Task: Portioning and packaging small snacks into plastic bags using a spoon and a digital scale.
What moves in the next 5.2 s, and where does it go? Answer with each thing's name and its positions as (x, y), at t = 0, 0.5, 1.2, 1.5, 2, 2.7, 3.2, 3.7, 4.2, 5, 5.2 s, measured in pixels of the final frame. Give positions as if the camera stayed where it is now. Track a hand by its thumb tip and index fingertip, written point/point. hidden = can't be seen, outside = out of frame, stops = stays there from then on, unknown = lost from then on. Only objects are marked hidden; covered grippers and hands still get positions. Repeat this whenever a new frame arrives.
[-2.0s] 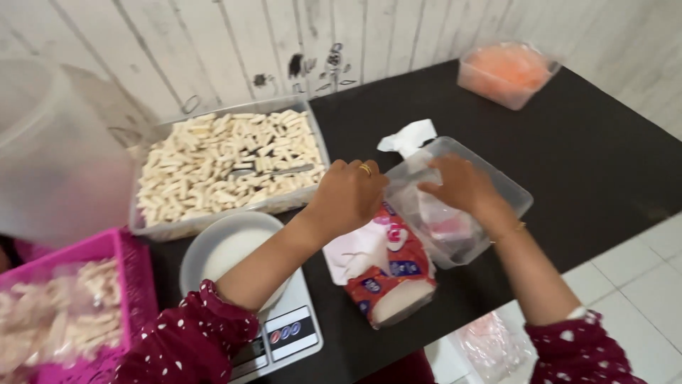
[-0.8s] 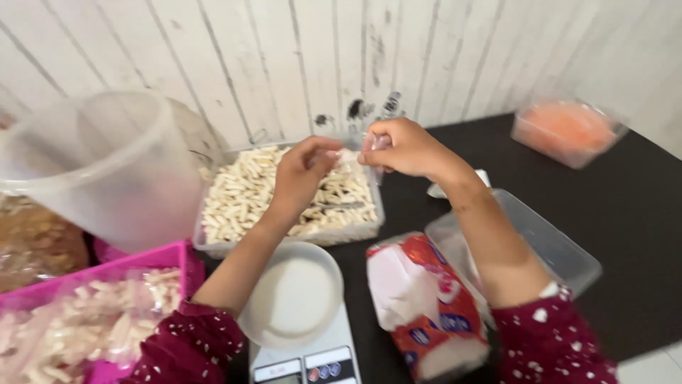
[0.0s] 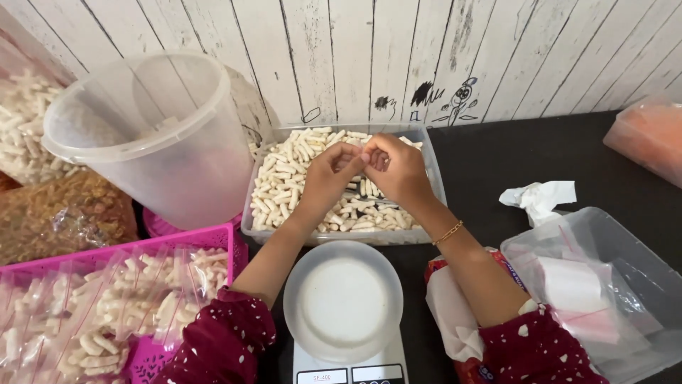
small clear zip bag: (360, 159) (356, 156) (353, 164) (355, 169) (360, 176) (356, 186) (322, 154) (313, 151) (321, 158) (324, 162) (331, 164)
metal spoon: (375, 201) (375, 201) (375, 201) (375, 201) (375, 201) (375, 201) (375, 201) (375, 173) (367, 171) (380, 138) (358, 143)
left hand: (369, 158)/(365, 154) (359, 152)/(363, 151) (358, 159)/(359, 157) (351, 158)/(344, 167) (367, 186)/(364, 137) (362, 177)/(361, 164) (348, 158)/(325, 149) (342, 149)/(318, 142) (343, 163)/(327, 152) (332, 173)/(318, 159) (340, 175)/(323, 159)
right hand: (361, 160)/(365, 160) (359, 162)/(365, 154) (351, 169)/(356, 150) (363, 159)/(354, 160) (364, 166)/(353, 170) (353, 181)/(353, 164) (398, 191)/(406, 194) (391, 152)/(393, 155) (388, 157)/(379, 160) (425, 118)/(415, 123) (383, 127)/(375, 132)

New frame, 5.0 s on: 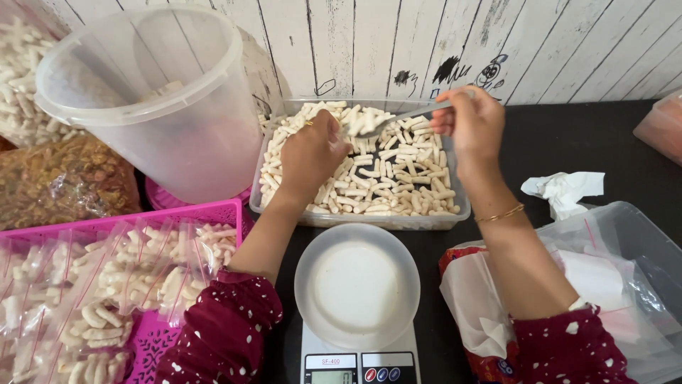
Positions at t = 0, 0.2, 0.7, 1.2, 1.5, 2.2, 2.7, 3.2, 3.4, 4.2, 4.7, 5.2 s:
small clear zip bag: (338, 139) (346, 142) (343, 138) (331, 134) (329, 132) (349, 144) (344, 141) (323, 125) (328, 128) (344, 137) (338, 132) (330, 129)
metal spoon: (403, 115) (386, 119) (366, 123) (392, 155) (386, 157) (380, 121) (359, 132) (396, 144) (382, 156) (387, 115) (353, 114) (403, 99)
left hand: (345, 151)/(332, 136) (355, 154)/(337, 136) (370, 145)/(351, 131) (352, 139)/(334, 125) (348, 139)/(332, 124) (366, 156)/(347, 137) (373, 147)/(355, 132) (348, 123)/(325, 113) (354, 127)/(330, 114) (363, 151)/(343, 133) (373, 140)/(350, 119) (356, 131)/(338, 109)
right hand: (454, 96)/(442, 101) (412, 102)/(401, 108) (404, 102)/(392, 109) (420, 128)/(410, 138) (414, 137)/(404, 144) (410, 100)/(400, 109) (390, 113)/(378, 123) (428, 116)/(420, 126) (411, 139)/(398, 141) (429, 94)/(415, 102) (414, 98)/(401, 104) (470, 74)/(451, 85)

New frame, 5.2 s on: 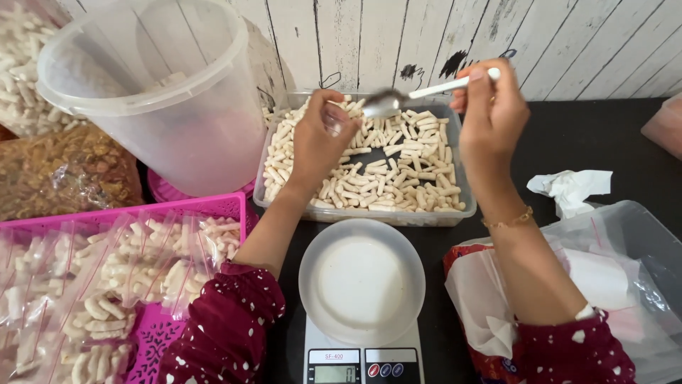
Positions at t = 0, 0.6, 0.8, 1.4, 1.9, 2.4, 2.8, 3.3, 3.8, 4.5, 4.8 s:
metal spoon: (424, 93) (386, 154) (389, 151) (389, 151) (399, 135) (380, 148) (383, 156) (428, 103) (404, 98) (421, 141) (435, 144)
left hand: (361, 126)/(343, 103) (364, 127)/(335, 93) (358, 129)/(338, 94) (350, 130)/(334, 94) (349, 130)/(335, 95) (351, 131)/(338, 98) (350, 132)/(338, 98) (354, 138)/(342, 105) (372, 131)/(350, 102) (353, 134)/(341, 100) (354, 134)/(342, 101)
right hand: (481, 69)/(461, 81) (415, 136)/(403, 139) (424, 136)/(412, 139) (428, 135)/(415, 138) (440, 114)/(428, 119) (408, 128)/(400, 137) (418, 138)/(407, 144) (479, 87)/(465, 87) (451, 77)/(434, 85) (450, 104)/(444, 118) (462, 104)/(458, 119)

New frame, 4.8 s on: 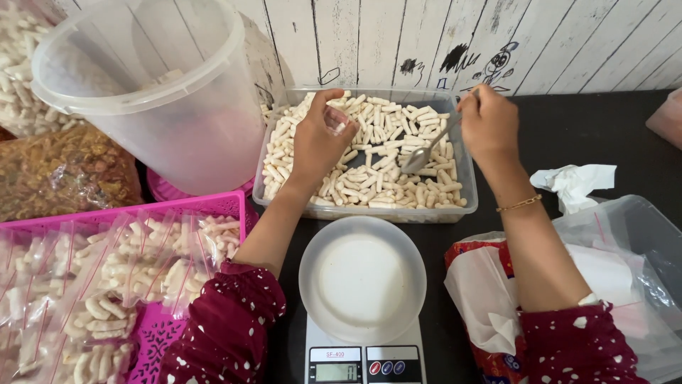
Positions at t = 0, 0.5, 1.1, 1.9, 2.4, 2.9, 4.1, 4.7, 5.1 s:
small clear zip bag: (337, 125) (338, 125) (341, 127) (348, 130) (354, 135) (355, 165) (364, 252) (364, 256) (363, 259)
metal spoon: (437, 139) (431, 145) (418, 149) (422, 103) (387, 111) (418, 133) hidden hidden hidden
left hand: (355, 129)/(342, 96) (356, 133)/(345, 98) (358, 134)/(347, 101) (358, 139)/(352, 106) (377, 140)/(370, 104) (370, 123)/(379, 97) (364, 224)/(357, 182) (292, 223)/(300, 196) (298, 227)/(306, 202)
right hand: (463, 98)/(460, 113) (455, 108)/(450, 121) (454, 120)/(443, 127) (477, 78)/(467, 78) (420, 89)/(405, 101) (455, 106)/(445, 107) (386, 232)/(384, 225) (410, 235)/(406, 219) (407, 238)/(399, 229)

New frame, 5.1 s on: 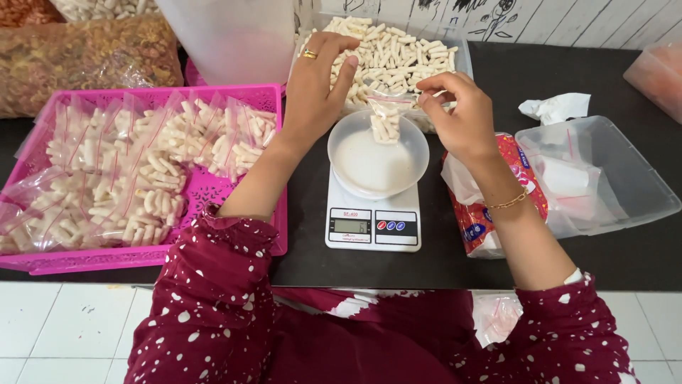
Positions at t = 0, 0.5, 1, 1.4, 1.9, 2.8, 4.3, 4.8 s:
small clear zip bag: (387, 116) (383, 120) (389, 121) (183, 131) (173, 166) hidden hidden hidden
small clear zip bag: hidden hidden hidden hidden hidden hidden (588, 130) (496, 5)
left hand: (352, 57)/(356, 46) (377, 104)/(378, 85) (396, 118)/(393, 99) (165, 115)/(156, 102) (160, 167)/(147, 158) (486, 195)/(487, 186) (479, 210)/(479, 209) (452, 32)/outside
right hand: (424, 96)/(418, 89) (397, 105)/(396, 100) (404, 106)/(405, 100) (459, 148)/(454, 139) (440, 190)/(434, 181) (558, 163)/(559, 150) (576, 131)/(587, 128) (493, 4)/(495, 8)

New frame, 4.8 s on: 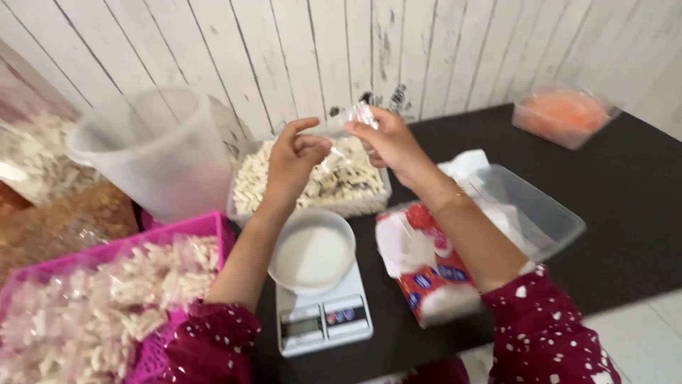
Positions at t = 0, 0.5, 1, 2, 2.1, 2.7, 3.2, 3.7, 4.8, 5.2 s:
metal spoon: (350, 191) (350, 191) hidden hidden hidden hidden hidden (339, 189) (342, 164) (334, 161)
small clear zip bag: (352, 124) (305, 141) (299, 151) (301, 160) (301, 160) (310, 172) (307, 173) (282, 157) stops
left hand: (328, 147)/(316, 123) (301, 137)/(302, 134) (298, 149)/(296, 140) (298, 162)/(297, 144) (299, 162)/(298, 145) (314, 171)/(306, 158) (315, 169)/(309, 157) (300, 158)/(283, 150) stops
right hand: (348, 124)/(352, 125) (303, 146)/(309, 142) (295, 158)/(301, 148) (305, 161)/(299, 158) (308, 160)/(303, 160) (306, 174)/(305, 172) (306, 178)/(306, 173) (351, 178)/(358, 179) (353, 161)/(353, 165) (340, 159)/(338, 157)

